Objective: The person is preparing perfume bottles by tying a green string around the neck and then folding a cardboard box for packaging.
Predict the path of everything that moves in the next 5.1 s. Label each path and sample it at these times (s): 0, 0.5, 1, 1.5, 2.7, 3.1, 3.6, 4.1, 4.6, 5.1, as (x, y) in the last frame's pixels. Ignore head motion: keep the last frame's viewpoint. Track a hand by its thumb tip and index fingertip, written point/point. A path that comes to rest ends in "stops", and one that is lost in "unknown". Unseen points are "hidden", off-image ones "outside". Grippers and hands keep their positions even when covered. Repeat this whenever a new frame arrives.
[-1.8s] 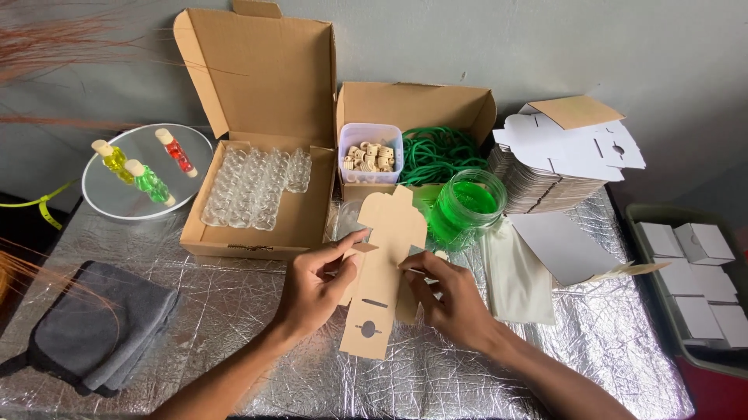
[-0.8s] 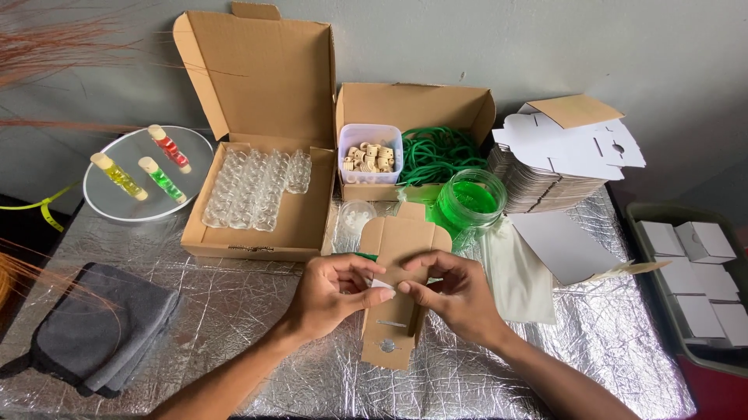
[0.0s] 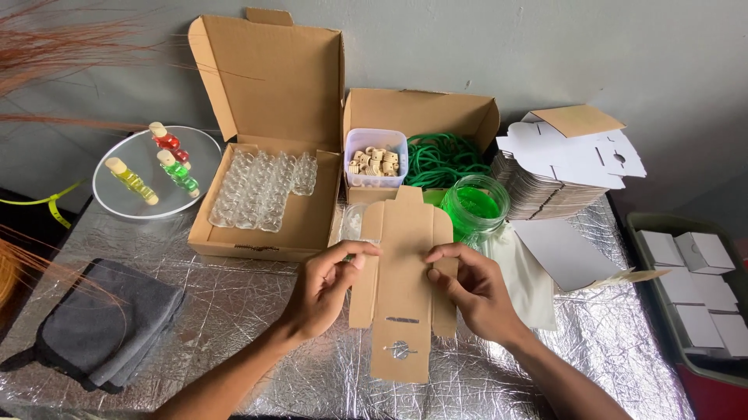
brown and white die-cut cardboard box blank: (403, 280) (409, 263) (400, 256) (395, 258) (418, 231) (403, 247) (406, 292) (395, 293) stops
left hand: (357, 265)/(380, 257) (382, 286)/(372, 241) (363, 265)/(357, 249) (356, 261)/(352, 260) (364, 274)/(367, 253) (364, 271)/(365, 271) (371, 269)/(373, 259) (360, 262)/(358, 232) (368, 263)/(372, 247) (366, 268)/(366, 231)
right hand: (435, 273)/(427, 264) (442, 276)/(443, 256) (431, 280)/(431, 247) (420, 284)/(420, 258) (437, 269)/(437, 260) (431, 282)/(433, 286) (439, 267)/(435, 221) (431, 260)/(429, 241) (439, 255)/(434, 241) (431, 278)/(432, 241)

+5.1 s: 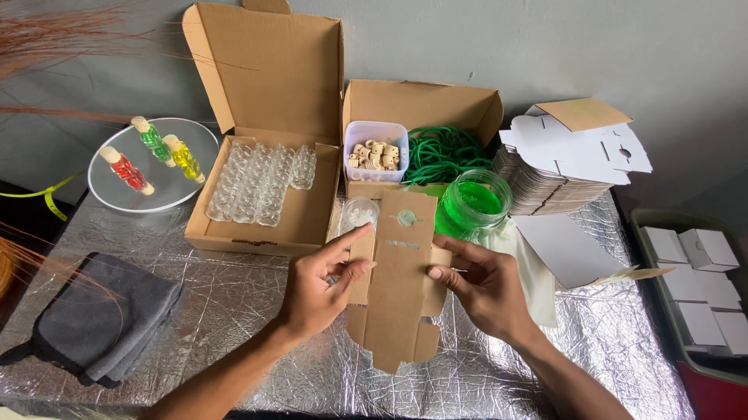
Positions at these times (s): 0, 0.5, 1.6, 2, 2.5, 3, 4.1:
brown and white die-cut cardboard box blank: (396, 287) (398, 296) (379, 318) (386, 306) (393, 323) (392, 326) (394, 335)
left hand: (366, 264)/(365, 227) (373, 265)/(376, 241) (373, 257)/(376, 251) (369, 255)/(370, 237) (378, 272)/(378, 252) (377, 277)/(378, 261) (380, 272)/(387, 272)
right hand: (431, 275)/(433, 238) (429, 277)/(432, 262) (417, 287)/(420, 289) (423, 283)/(429, 268) (416, 270)/(407, 260) (417, 267)/(414, 267) (420, 271)/(425, 280)

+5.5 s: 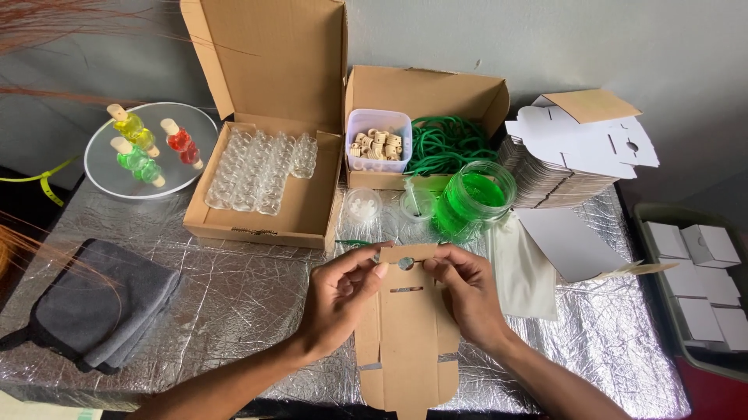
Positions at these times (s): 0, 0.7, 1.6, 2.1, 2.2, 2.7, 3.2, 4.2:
brown and white die-cut cardboard box blank: (407, 334) (399, 327) (400, 325) (406, 327) (407, 328) (403, 321) (394, 279) (397, 259)
left hand: (383, 271)/(394, 249) (378, 264)/(392, 244) (382, 266)/(382, 262) (386, 269)/(383, 258) (386, 270)/(386, 262) (381, 262)/(387, 250) (371, 258)/(360, 276) (363, 254)/(360, 241)
right hand: (430, 261)/(415, 263) (426, 268)/(415, 252) (419, 268)/(414, 260) (422, 270)/(426, 255) (421, 271)/(422, 260) (422, 263)/(423, 258) (452, 242)/(428, 245) (436, 251)/(435, 250)

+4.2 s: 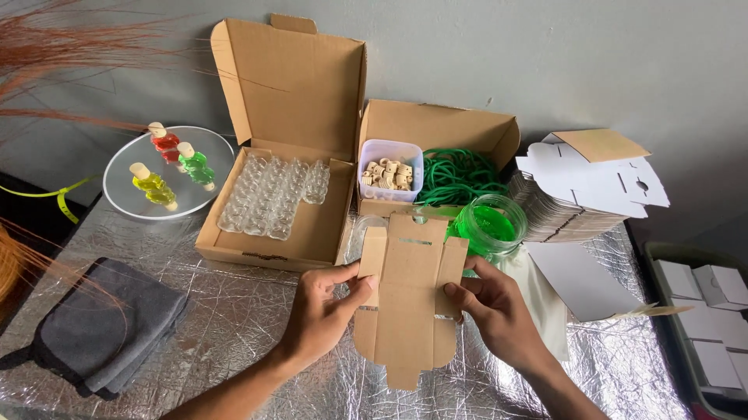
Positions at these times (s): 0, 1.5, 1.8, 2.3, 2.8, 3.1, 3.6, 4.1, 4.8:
brown and white die-cut cardboard box blank: (409, 292) (402, 303) (409, 293) (415, 284) (405, 282) (408, 267) (411, 261) (428, 281) (405, 302)
left hand: (375, 286)/(371, 272) (376, 283)/(364, 316) (380, 300)/(383, 275) (382, 290)/(355, 305) (372, 284)/(369, 273) (387, 296)/(367, 231) (377, 285)/(372, 254) (391, 321)/(392, 295) (400, 306)/(392, 306)
right hand: (449, 286)/(447, 285) (453, 293)/(438, 314) (444, 307)/(430, 300) (461, 296)/(445, 306) (448, 302)/(453, 271) (460, 291)/(453, 263) (465, 292)/(494, 278) (454, 292)/(438, 286) (429, 322)/(436, 290)

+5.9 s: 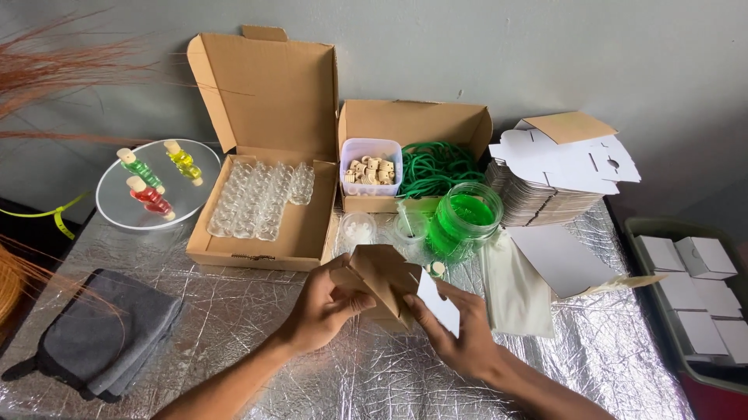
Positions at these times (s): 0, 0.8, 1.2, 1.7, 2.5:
brown and white die-cut cardboard box blank: (394, 287) (413, 256) (415, 256) (412, 260) (413, 262)
left hand: (375, 300)/(372, 283) (361, 275)/(352, 266) (367, 293)/(356, 238) (392, 334)/(348, 240) (374, 296)/(356, 265)
right hand: (411, 303)/(412, 312) (425, 275)/(466, 309) (431, 271)/(458, 307) (424, 279)/(439, 314) (417, 287)/(428, 318)

